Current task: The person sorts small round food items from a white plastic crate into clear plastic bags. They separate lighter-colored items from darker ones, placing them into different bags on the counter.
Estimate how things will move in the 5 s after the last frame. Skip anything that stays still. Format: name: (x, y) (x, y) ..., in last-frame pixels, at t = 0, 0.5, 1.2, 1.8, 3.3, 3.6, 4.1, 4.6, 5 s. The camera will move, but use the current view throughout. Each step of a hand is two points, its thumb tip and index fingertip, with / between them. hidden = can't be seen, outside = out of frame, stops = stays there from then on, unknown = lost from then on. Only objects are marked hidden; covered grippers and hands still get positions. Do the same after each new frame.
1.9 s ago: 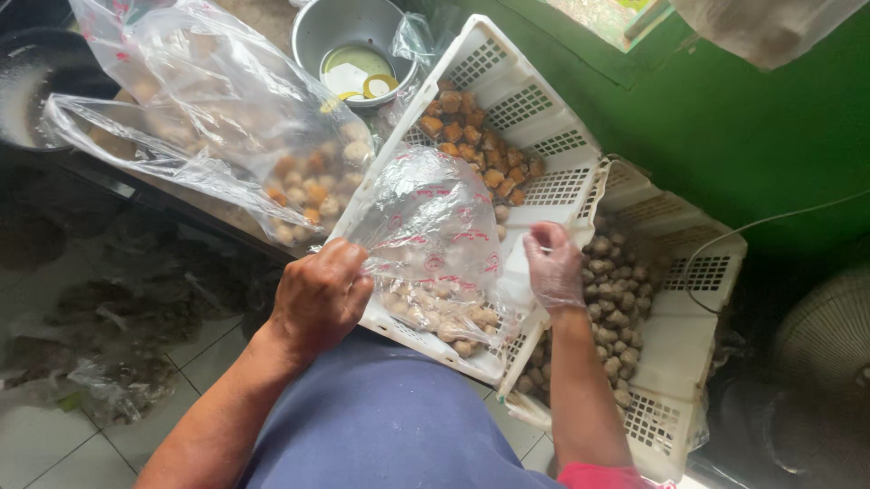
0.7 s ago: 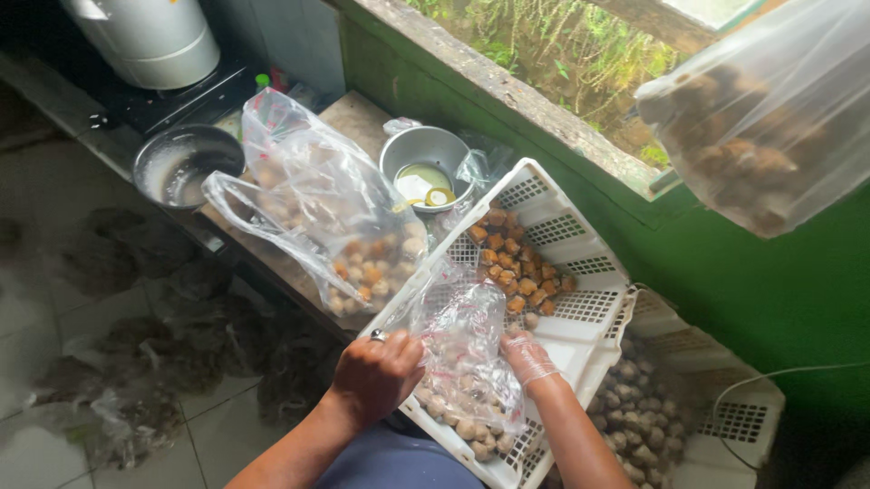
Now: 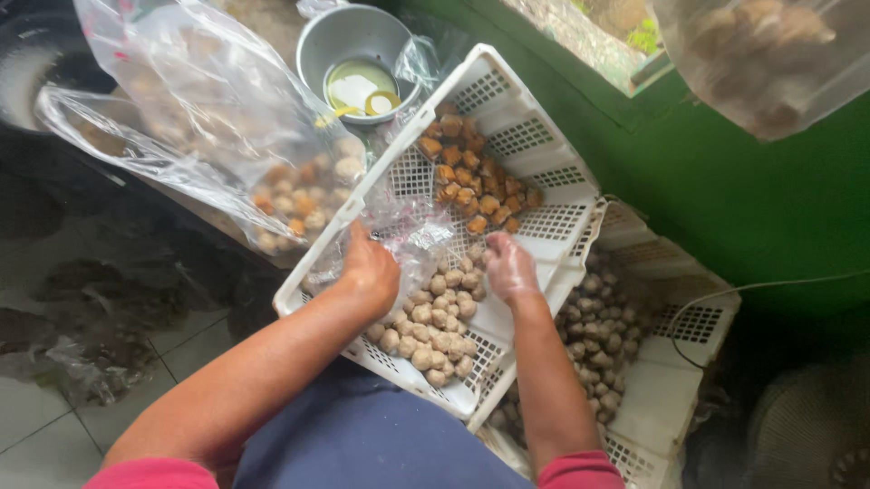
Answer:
small clear plastic bag with red print: (398, 244) (404, 262) (379, 274) stops
large clear bag of mixed pale and orange food balls: (258, 183) (258, 183) (258, 183) (271, 161) (261, 147) (294, 148) (294, 148) (274, 171) (259, 180)
left hand: (379, 286)/(376, 274) (382, 319)/(387, 281) (70, 84)/(50, 94) (193, 227)/(212, 203) (180, 253)/(213, 174) (237, 110)/(184, 53) outside/(268, 5) (210, 172)/(196, 121) (83, 210)/(101, 169)
right hand: (479, 250)/(478, 240) (444, 290)/(442, 276) (570, 256)/(537, 246) (575, 263)/(536, 247) (512, 316)/(509, 300) (556, 365)/(567, 360) (512, 355)/(526, 342) (500, 292)/(503, 278) (455, 260)/(464, 244)

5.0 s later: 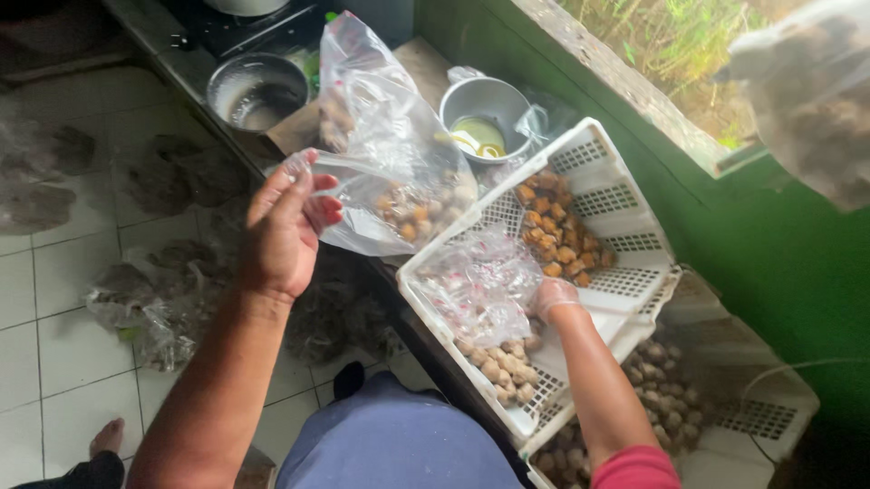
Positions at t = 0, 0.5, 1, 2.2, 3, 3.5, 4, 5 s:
small clear plastic bag with red print: (478, 285) (478, 285) (478, 285) (478, 285) (478, 285) (487, 281) (503, 292) (503, 283)
large clear bag of mixed pale and orange food balls: (397, 193) (400, 188) (410, 202) (447, 207) (393, 188) (390, 194) stops
left hand: (305, 177)/(318, 155) (315, 228)/(331, 186) (329, 235)/(347, 187) (382, 227)/(391, 180) (403, 235)/(399, 214) (437, 288)/(438, 284) (480, 281)/(484, 263) (465, 306)/(471, 293)
right hand: (526, 304)/(535, 293) (529, 211)/(512, 205) (487, 246)/(489, 228) (518, 259)/(506, 240) (576, 386)/(586, 377) (564, 374)/(575, 367) (571, 372)/(581, 367) (556, 293)/(563, 278)

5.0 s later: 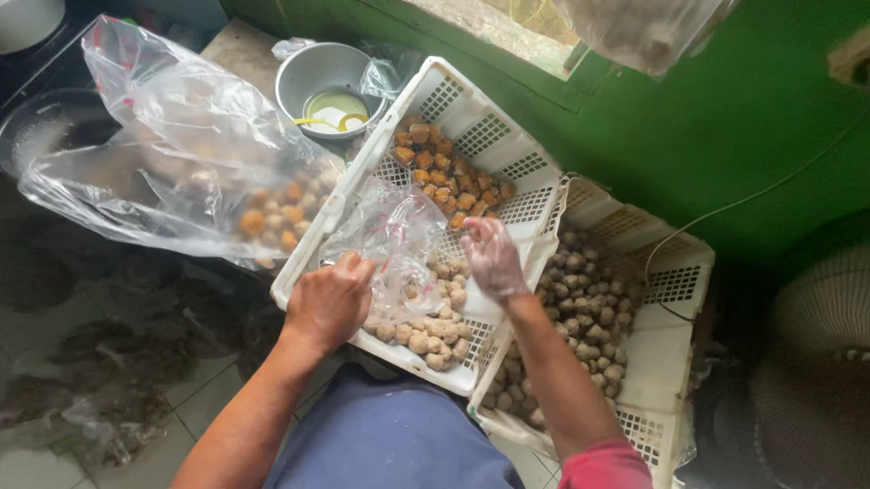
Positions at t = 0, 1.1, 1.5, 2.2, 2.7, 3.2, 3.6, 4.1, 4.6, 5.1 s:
small clear plastic bag with red print: (397, 251) (409, 262) (411, 258) (394, 240) (391, 234) (379, 223) (389, 226) (383, 238) (410, 240) (417, 212)
left hand: (367, 288)/(367, 273) (382, 282)/(365, 284) (386, 277)/(367, 279) (358, 280)/(353, 278) (376, 270)/(365, 275) (373, 253)/(386, 244) (378, 264)/(382, 251) (355, 249)/(361, 238) (364, 302)/(356, 247) (335, 221)/(348, 223)
right hand: (458, 241)/(461, 223) (471, 247)/(464, 239) (449, 257)/(447, 250) (461, 329)/(464, 321) (466, 322)/(461, 305) (478, 308)/(484, 295) (444, 330)/(456, 310) (411, 278)/(413, 258) (482, 255)/(505, 219) (492, 220)/(482, 208)

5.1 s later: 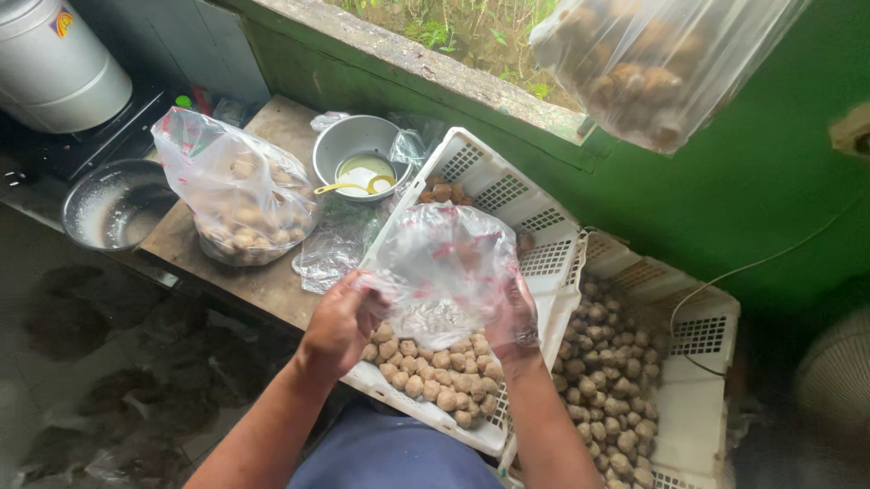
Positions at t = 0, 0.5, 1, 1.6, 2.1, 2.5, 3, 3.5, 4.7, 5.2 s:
small clear plastic bag with red print: (442, 269) (444, 270) (429, 283) (449, 308) (452, 298) (451, 281) (437, 301) (435, 305) (430, 297) (425, 298)
left hand: (368, 282)/(380, 284) (394, 330)/(400, 296) (406, 297)/(409, 284) (404, 309)/(422, 334) (409, 313)/(397, 267) (398, 316)/(404, 283) (405, 313)/(399, 276) (403, 321)/(400, 284) (398, 332)/(394, 279) (397, 334)/(391, 279)
right hand: (514, 275)/(503, 262) (496, 288)/(496, 274) (462, 312)/(489, 288) (505, 281)/(497, 274) (519, 280)/(523, 275) (429, 315)/(429, 299) (499, 318)/(502, 315) (488, 370)/(484, 359) (462, 352)/(457, 339) (481, 354)/(488, 342)

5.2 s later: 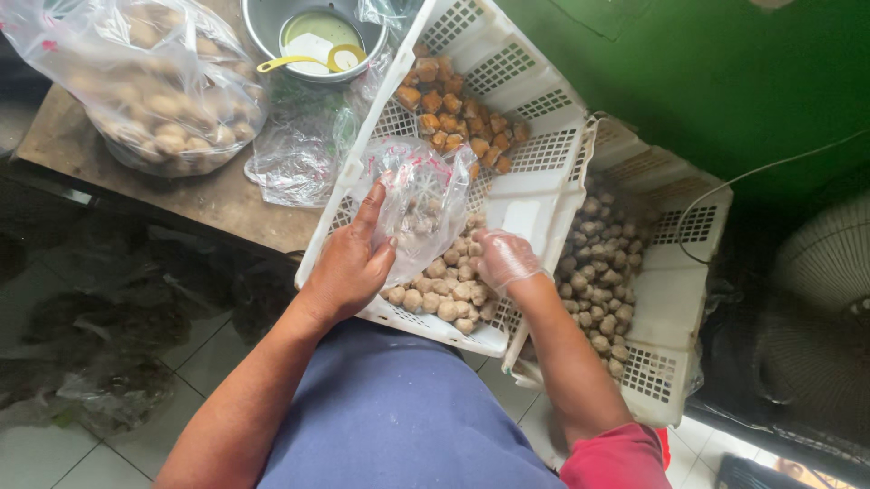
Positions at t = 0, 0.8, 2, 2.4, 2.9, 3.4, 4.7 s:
small clear plastic bag with red print: (419, 201) (407, 195) (432, 190) (426, 187) (429, 185) (434, 188) (444, 209)
left hand: (389, 244)/(375, 179) (382, 232)/(384, 186) (395, 190)/(392, 167) (395, 186)/(392, 161) (394, 188)/(390, 162) (402, 188)/(402, 163) (407, 198)/(408, 194)
right hand: (472, 255)/(478, 240) (431, 185)/(427, 172) (474, 259)/(466, 251) (468, 213)/(466, 194) (478, 245)/(477, 239) (474, 277)/(476, 260) (505, 205)/(515, 187)

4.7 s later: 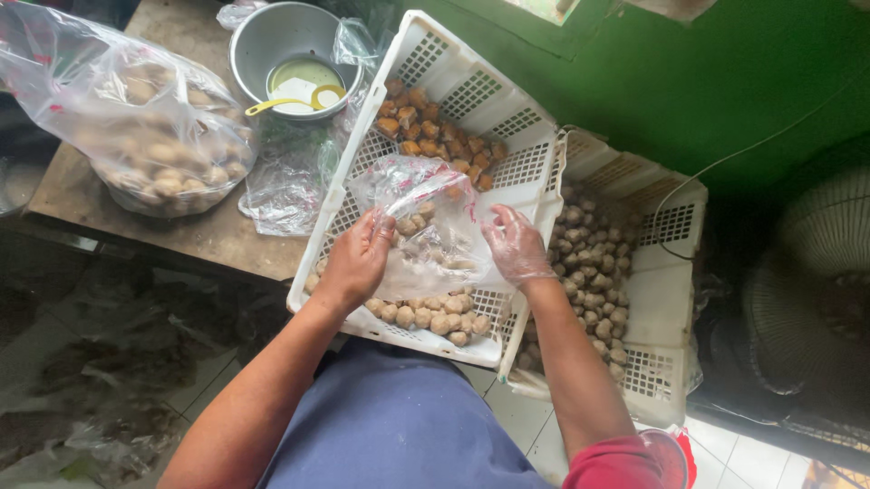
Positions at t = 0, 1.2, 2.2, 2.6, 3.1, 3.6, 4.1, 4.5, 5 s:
small clear plastic bag with red print: (428, 228) (421, 230) (421, 226) (421, 232) (420, 231) (416, 225) (398, 235) (400, 219) (410, 241)
left hand: (390, 220)/(392, 217) (394, 225)/(396, 206) (381, 220)/(386, 196) (385, 227)/(391, 204) (379, 221)/(385, 206) (379, 215)/(383, 213) (373, 238)/(380, 233) (371, 226)/(381, 239) (352, 202)/(384, 206)
right hand: (487, 220)/(496, 202) (469, 308)/(469, 294) (442, 192)/(432, 185) (464, 232)/(449, 215) (476, 243)/(460, 223) (469, 279)/(472, 271) (464, 323)/(455, 317) (392, 265)/(383, 232) (423, 219)/(447, 188)

